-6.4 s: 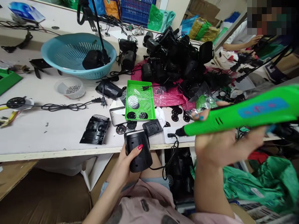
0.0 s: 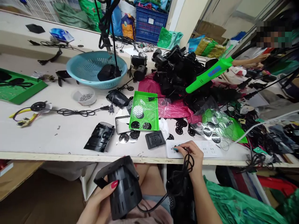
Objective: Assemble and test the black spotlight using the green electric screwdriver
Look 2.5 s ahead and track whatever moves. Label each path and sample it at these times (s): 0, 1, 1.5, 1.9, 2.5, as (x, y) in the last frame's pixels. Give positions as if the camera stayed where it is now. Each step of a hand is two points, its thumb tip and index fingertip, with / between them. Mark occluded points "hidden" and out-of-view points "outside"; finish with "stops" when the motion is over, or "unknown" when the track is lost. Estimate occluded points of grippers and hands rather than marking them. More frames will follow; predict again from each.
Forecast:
black spotlight with power cord: (122, 188) (118, 198) (111, 196) (103, 217) (109, 208)
left hand: (118, 180)/(118, 166) (109, 191)/(118, 187) (99, 187)/(112, 191) (94, 207)/(105, 204) (98, 201)/(112, 198)
right hand: (176, 146)/(178, 149) (175, 155)/(173, 148) stops

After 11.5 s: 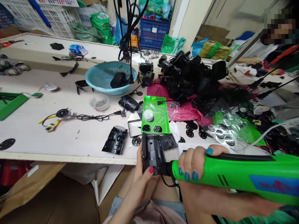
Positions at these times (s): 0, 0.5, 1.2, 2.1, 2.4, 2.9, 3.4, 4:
green electric screwdriver: (238, 174) (229, 127) (218, 103) stops
black spotlight with power cord: (154, 154) (147, 159) (145, 166) (139, 165) (139, 164) (142, 162) stops
black curved spotlight cover: (156, 153) (148, 159) (148, 167) (159, 121) stops
left hand: (150, 161)/(145, 145) (141, 159)/(136, 144) (135, 153)/(140, 149) (130, 151)/(145, 155) (129, 150)/(147, 157) (135, 150)/(145, 148) stops
right hand: (278, 199)/(209, 156) (241, 129)/(224, 118) (143, 190)/(140, 150) (156, 131)/(154, 113) (155, 131)/(154, 112) (158, 160)/(151, 160) (186, 145)/(185, 144) (183, 144)/(185, 146)

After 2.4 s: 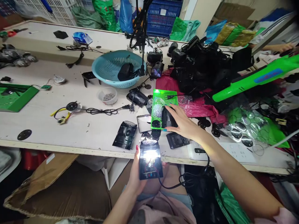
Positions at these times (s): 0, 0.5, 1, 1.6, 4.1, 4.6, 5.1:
black spotlight with power cord: (150, 160) (153, 157) (152, 159) (154, 159) (134, 202) (134, 201) (142, 196)
left hand: (139, 145)/(158, 153) (145, 146)/(155, 144) (145, 146)/(155, 145) (144, 147)/(155, 144) (123, 197)/(130, 196) (123, 195)/(129, 194) (127, 188)/(136, 170)
right hand: (166, 127)/(166, 106) (171, 158)/(162, 156) (198, 142)/(197, 141) (195, 141)/(196, 142) unknown

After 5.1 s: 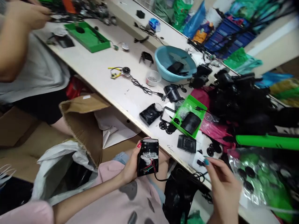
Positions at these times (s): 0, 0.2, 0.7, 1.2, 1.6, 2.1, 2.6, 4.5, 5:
black spotlight with power cord: (148, 157) (164, 157) (178, 158) (178, 158) (167, 155) (171, 155) (180, 155) hidden hidden
left hand: (142, 144)/(150, 139) (157, 144)/(165, 142) (171, 147)/(178, 146) (171, 158)/(171, 149) (165, 143)/(169, 145) (171, 143)/(174, 145) (176, 149)/(175, 143) unknown
right hand: (205, 164)/(206, 161) (185, 165)/(185, 163) (187, 164)/(188, 164) (187, 163)/(188, 164) (190, 165)/(193, 165) (191, 168)/(193, 168) (190, 164)/(191, 164) unknown

